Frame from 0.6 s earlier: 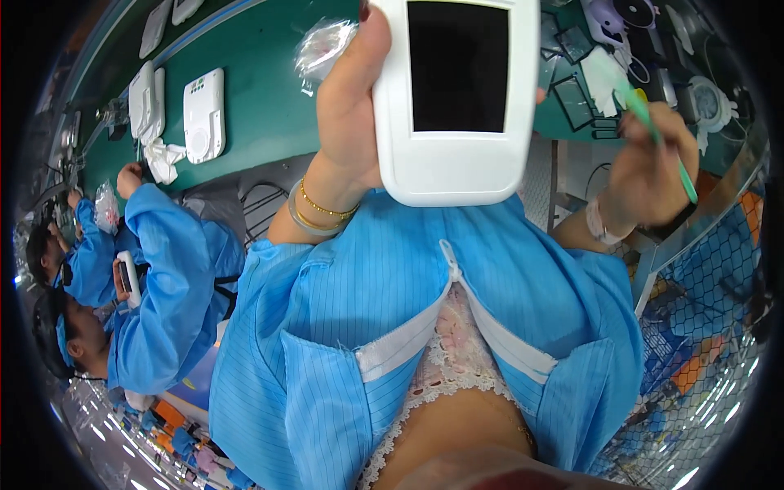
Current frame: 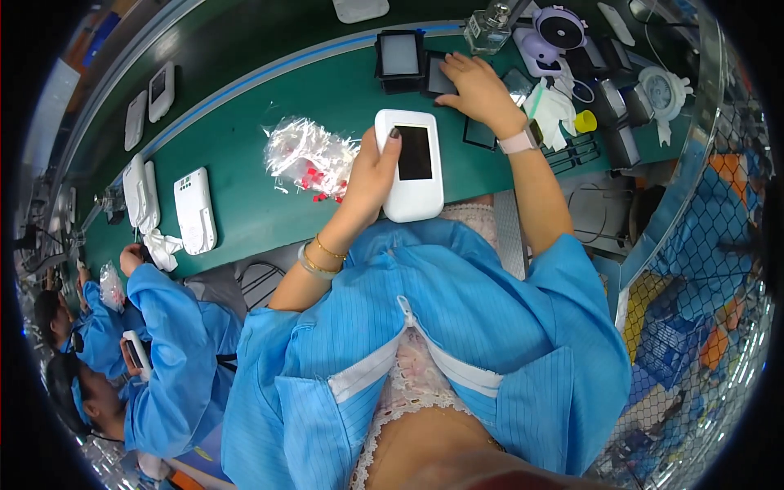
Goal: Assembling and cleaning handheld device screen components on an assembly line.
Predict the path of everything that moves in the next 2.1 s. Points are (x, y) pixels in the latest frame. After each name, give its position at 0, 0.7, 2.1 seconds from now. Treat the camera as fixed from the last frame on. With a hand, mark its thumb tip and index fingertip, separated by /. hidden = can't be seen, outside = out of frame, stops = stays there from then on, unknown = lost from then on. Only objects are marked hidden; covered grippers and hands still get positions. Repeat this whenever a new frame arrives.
white handheld device with black screen: (410, 164) (413, 172) (383, 215)
clear screen lens with black border: (440, 73) (447, 76) (345, 192)
left hand: (393, 135)/(396, 133) (405, 163)/(390, 132) (304, 186)/(319, 179)
right hand: (442, 94)/(446, 61) (446, 84)/(450, 71) (349, 167)/(346, 168)

